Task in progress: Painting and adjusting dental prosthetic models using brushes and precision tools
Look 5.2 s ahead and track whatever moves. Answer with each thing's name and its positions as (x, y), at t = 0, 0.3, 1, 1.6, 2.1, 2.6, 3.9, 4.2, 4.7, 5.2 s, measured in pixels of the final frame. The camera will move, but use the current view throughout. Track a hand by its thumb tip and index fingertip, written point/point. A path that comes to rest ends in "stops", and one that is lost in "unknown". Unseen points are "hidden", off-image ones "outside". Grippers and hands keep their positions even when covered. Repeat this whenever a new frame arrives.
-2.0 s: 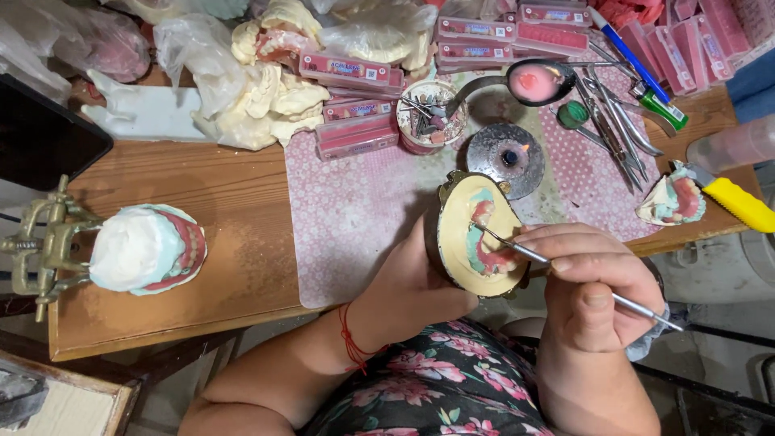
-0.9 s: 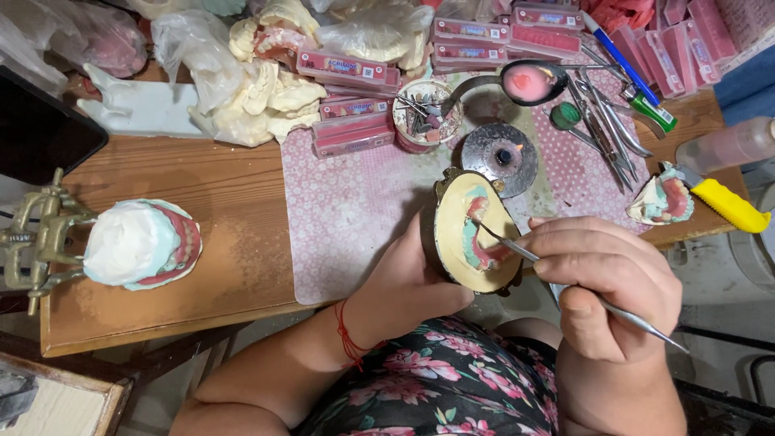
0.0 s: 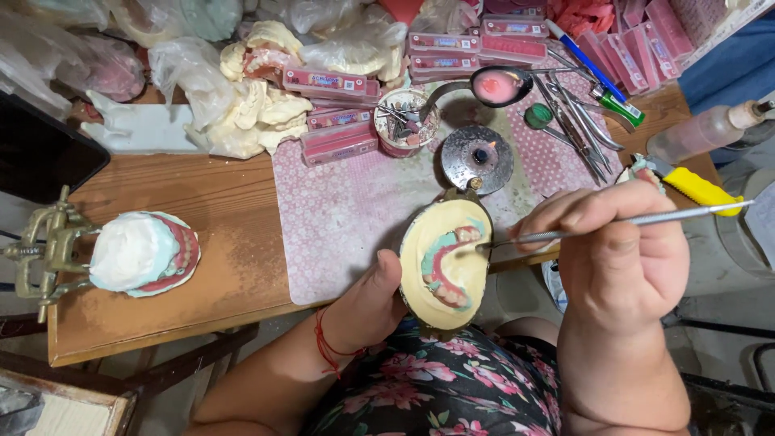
brass flask with plaster denture model: (443, 263) (446, 272) (446, 288) (450, 294) (452, 298) (449, 298) (442, 250) (441, 237) (433, 230) (433, 231)
metal wax carving tool: (615, 224) (582, 254) (599, 249) (594, 236) (580, 234) (582, 242) (546, 176) (543, 183) (547, 190) (550, 189)
left hand: (385, 249)/(461, 229) (391, 255)/(468, 224) (398, 278)/(473, 230) (401, 279)/(480, 235) (403, 278)/(483, 261) (401, 279)/(480, 240) (401, 259)/(443, 222) (407, 251)/(430, 202) (391, 234)/(425, 195) (389, 234)/(427, 209)
right hand: (617, 231)/(579, 224) (579, 259)/(551, 250) (588, 262)/(560, 255) (597, 243)/(571, 242) (589, 230)/(563, 239) (593, 243)/(565, 246) (547, 170)/(531, 160) (555, 175)/(528, 166) (555, 186)/(531, 173) (558, 183)/(538, 177)

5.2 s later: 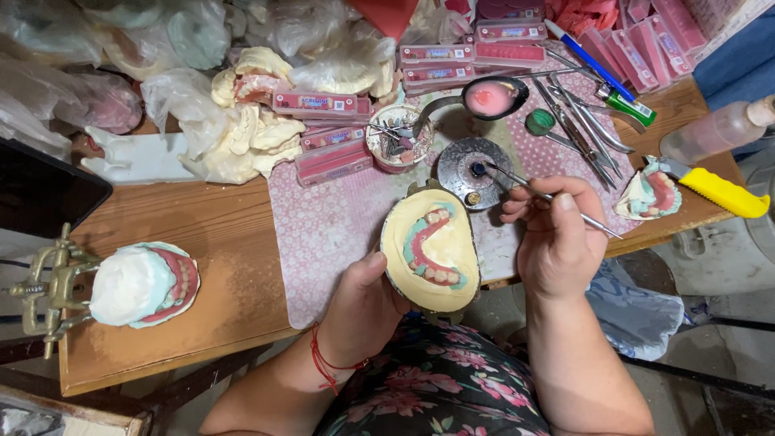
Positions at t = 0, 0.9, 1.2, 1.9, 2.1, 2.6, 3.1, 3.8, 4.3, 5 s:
brass flask with plaster denture model: (431, 249) (430, 251) (432, 251) (434, 251) (435, 252) (436, 252) (436, 252) (435, 253) (437, 261) (456, 278)
metal wax carving tool: (552, 201) (553, 201) (553, 210) (486, 278) (487, 277) (493, 269) (501, 268) (487, 278) (498, 284) (544, 300)
left hand: (385, 256)/(425, 226) (384, 260)/(423, 224) (384, 258)/(423, 223) (391, 258)/(435, 228) (391, 256)/(438, 228) (390, 256)/(437, 226) (391, 257)/(435, 228) (391, 256)/(438, 228) (396, 260)/(442, 224) (423, 272)/(456, 241)
right hand: (560, 195)/(539, 188) (558, 197)/(540, 189) (564, 215)/(541, 198) (506, 305)/(474, 282) (507, 305)/(473, 280) (512, 294)/(480, 267) (518, 290)/(488, 263) (509, 302)/(476, 277) (520, 305)/(483, 287) (548, 315)/(504, 313)

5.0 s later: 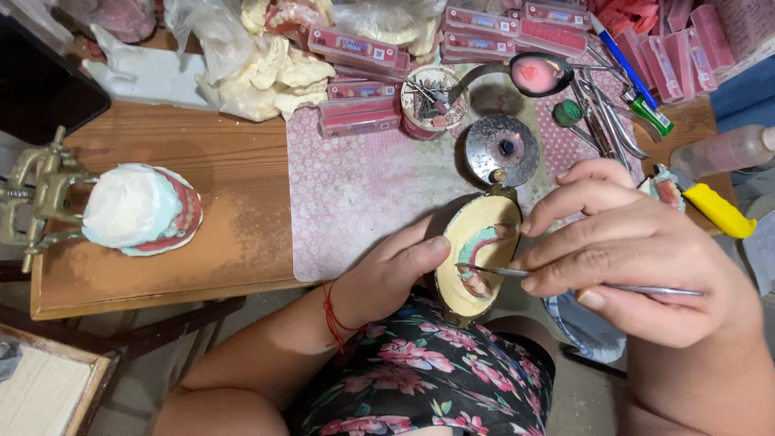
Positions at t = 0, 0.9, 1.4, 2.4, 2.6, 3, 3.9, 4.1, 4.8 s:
brass flask with plaster denture model: (476, 254) (478, 258) (480, 259) (472, 249) (466, 249) (457, 246) (460, 232) (449, 232) (454, 234)
metal wax carving tool: (580, 281) (597, 279) (645, 270) (576, 172) (576, 174) (574, 175) (577, 176) (577, 176) (598, 193)
left hand: (447, 242)/(477, 218) (450, 248)/(484, 224) (449, 254)/(485, 227) (446, 262)/(486, 202) (433, 254)/(468, 197) (421, 270)/(449, 199) (432, 285)/(460, 194) (407, 275)/(432, 185) (438, 273)/(457, 174)
right hand: (585, 295)/(532, 291) (603, 294)/(543, 289) (653, 300)/(587, 273) (595, 172)/(566, 158) (596, 173)/(567, 159) (596, 174)/(568, 160) (594, 172)/(568, 165) (593, 174)/(568, 164) (611, 184)/(581, 178)

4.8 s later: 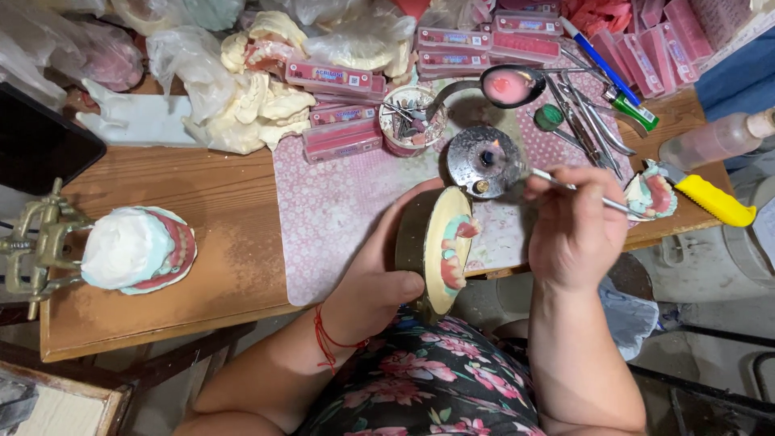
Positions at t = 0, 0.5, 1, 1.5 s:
metal wax carving tool: (581, 195) (565, 286) (569, 291) (583, 288)
right hand: (592, 185)/(564, 181) (577, 298)/(541, 278) (571, 306)/(537, 285) (599, 304)/(560, 285)

